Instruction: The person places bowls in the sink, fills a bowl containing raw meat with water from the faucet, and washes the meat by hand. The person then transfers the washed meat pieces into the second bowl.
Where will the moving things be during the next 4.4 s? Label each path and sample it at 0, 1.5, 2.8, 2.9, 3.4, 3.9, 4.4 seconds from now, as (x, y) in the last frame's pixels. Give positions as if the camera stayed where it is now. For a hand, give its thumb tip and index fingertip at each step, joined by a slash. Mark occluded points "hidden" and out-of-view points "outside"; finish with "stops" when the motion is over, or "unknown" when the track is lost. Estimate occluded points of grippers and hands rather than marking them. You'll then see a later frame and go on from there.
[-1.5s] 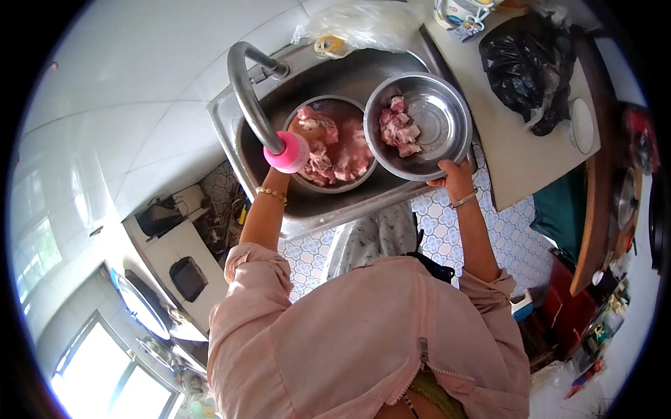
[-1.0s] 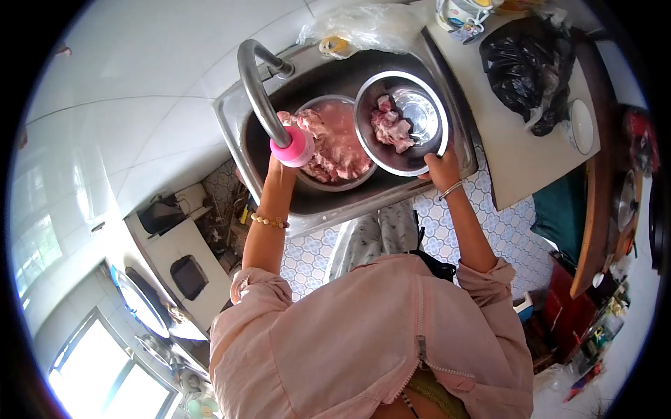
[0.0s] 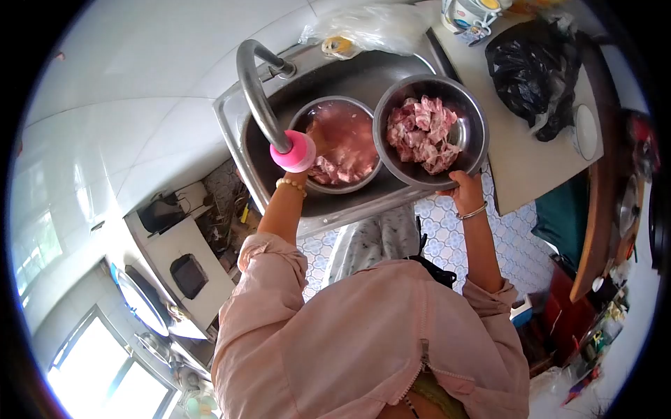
handful of raw meat: hidden hidden (318, 134) (316, 135) (345, 129) (423, 134) hidden
left hand: (331, 141)/(317, 126) (363, 150)/(364, 137) (311, 135)/(314, 125) (309, 133)/(313, 126) (356, 157)/(357, 140) (326, 148)/(315, 132) (341, 144)/(336, 133)

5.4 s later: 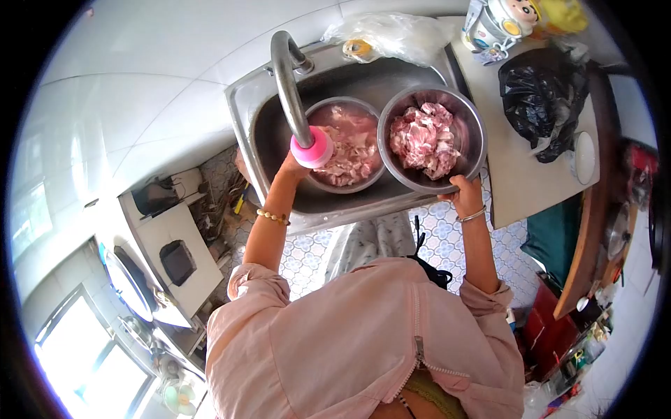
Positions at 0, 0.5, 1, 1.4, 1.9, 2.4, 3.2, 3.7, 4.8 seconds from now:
stainless steel bowl: (432, 139) (422, 139) (425, 148) (436, 147) (433, 148) (434, 148) (439, 147) (431, 155) (492, 183)
handful of raw meat: (329, 147) (359, 127) (427, 143) hidden hidden hidden hidden hidden hidden
handful of raw meat: hidden hidden hidden hidden (363, 154) (344, 146) (315, 172) (429, 141) hidden
raw meat piece: hidden hidden hidden hidden hidden hidden (381, 155) hidden (422, 142)
left hand: (323, 144)/(325, 133) (353, 124)/(358, 115) (346, 128)/(345, 114) (367, 156)/(373, 133) (372, 153)/(375, 143) (355, 148)/(352, 135) (317, 147)/(314, 139) (434, 152)/(427, 124) (416, 152)/(419, 144)
right hand: (454, 178)/(452, 162) (445, 170)/(450, 152) (452, 183)/(447, 169) (458, 186)/(457, 174) (455, 188)/(455, 174) (456, 187)/(454, 175) (460, 189)/(458, 175) (454, 193)/(456, 171) (506, 228)/(509, 208)

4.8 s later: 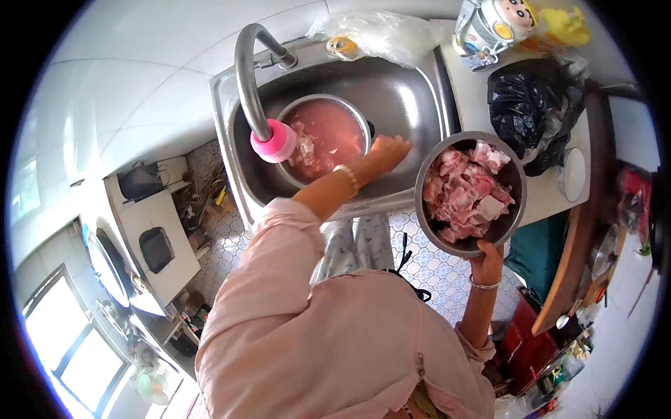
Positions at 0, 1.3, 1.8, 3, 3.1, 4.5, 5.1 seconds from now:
stainless steel bowl: (471, 194) (430, 180) (430, 177) (417, 177) (416, 179) (421, 184) (418, 184)
handful of raw meat: hidden (344, 132) (349, 146) (310, 152) (306, 152) (398, 172) hidden
left hand: (394, 156)/(398, 148) (351, 150)/(340, 114) (349, 156)/(350, 134) (313, 145)/(309, 130) (309, 141)/(306, 130) (392, 188)/(399, 160) (342, 154)/(327, 113)
right hand: (482, 242)/(488, 222) (449, 226)/(451, 208) (447, 224)/(450, 204) (434, 218)/(436, 201) (433, 219)/(436, 202) (432, 226)/(430, 207) (428, 225)/(430, 221)

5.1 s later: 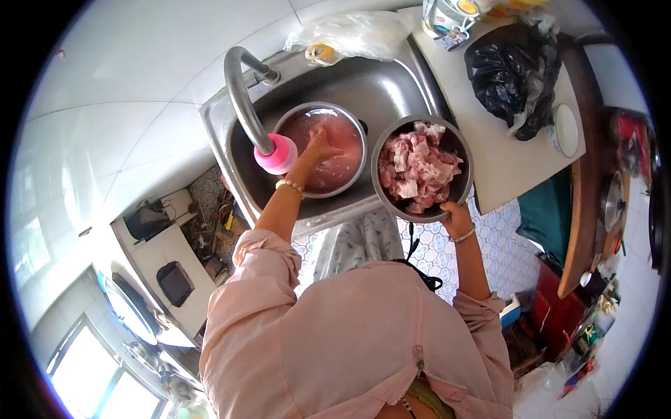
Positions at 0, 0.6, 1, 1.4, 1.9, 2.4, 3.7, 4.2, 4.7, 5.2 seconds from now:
stainless steel bowl: (423, 169) (422, 168) (422, 168) (422, 168) (421, 169) (422, 169) (423, 169) (421, 168) (420, 168) (343, 162)
handful of raw meat: hidden (351, 152) (353, 153) (348, 159) (301, 150) (366, 156) (428, 173) (429, 172) (427, 170) hidden
left hand: (345, 155)/(322, 119) (362, 161)/(356, 135) (363, 156)/(356, 136) (354, 152)/(358, 148) (291, 139)/(294, 134) (370, 155)/(372, 133) (317, 153)/(302, 130) (348, 172)/(351, 161) (329, 157)/(329, 150) (280, 143)/(273, 129)
right hand: (440, 206)/(441, 201) (440, 207)/(440, 196) (441, 206)/(440, 194) (442, 205)/(439, 189) (441, 206)/(439, 190) (442, 204)/(439, 186) (439, 204)/(436, 187) (437, 202)/(436, 185) (442, 197)/(441, 178) (375, 177)/(370, 158)

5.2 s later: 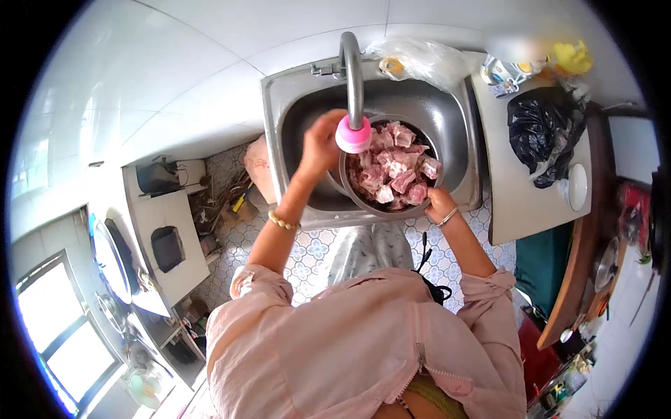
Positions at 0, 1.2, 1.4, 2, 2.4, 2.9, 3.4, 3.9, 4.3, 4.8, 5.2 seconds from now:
stainless steel bowl: (391, 166) (367, 170) (365, 175) (357, 177) (351, 165) (368, 148) (368, 154) (375, 155) (382, 154) (394, 152) (395, 150)
left hand: (351, 129)/(348, 115) (339, 126)/(339, 113) (363, 151)/(358, 129) (355, 179)/(355, 161) (382, 157)/(380, 131) (372, 171)/(377, 163) (390, 150)/(395, 131) (376, 146)/(375, 134) (366, 127)/(371, 128) (323, 138)/(326, 131) (332, 145)/(331, 132)
right hand: (417, 186)/(415, 169) (388, 193)/(389, 175) (386, 198)/(386, 178) (385, 201)/(387, 176) (376, 185)/(381, 162) (388, 171)/(392, 153) (390, 174)/(393, 154) (395, 176)/(398, 159) (401, 176)/(401, 162) (411, 176)/(414, 161) (411, 176)/(413, 161)

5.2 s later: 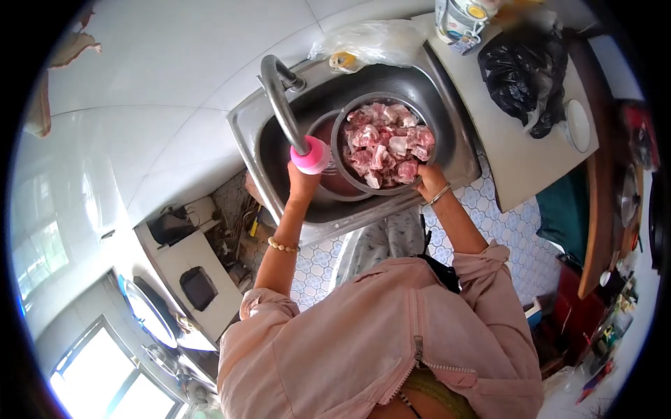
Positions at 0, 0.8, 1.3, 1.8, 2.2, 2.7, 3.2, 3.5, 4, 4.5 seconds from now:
stainless steel bowl: (384, 144) (353, 155) (333, 156) (316, 160) (347, 163) (388, 156) (396, 148) stops
left hand: (322, 157)/(316, 145) (361, 179)/(356, 156) (347, 165)/(344, 144) (306, 167)/(307, 147) (330, 165)/(321, 145) (403, 171)/(373, 128) (415, 161)/(381, 120) (411, 157)/(374, 120) (402, 152)/(377, 118) (390, 146)/(354, 119)
right hand: (407, 165)/(405, 149) (377, 165)/(370, 149) (366, 160)/(357, 145) (346, 165)/(338, 157) (377, 170)/(369, 155) (417, 167)/(411, 148) (422, 157)/(420, 133) (422, 155)/(420, 128) (418, 163)/(415, 139) (427, 165)/(422, 142)

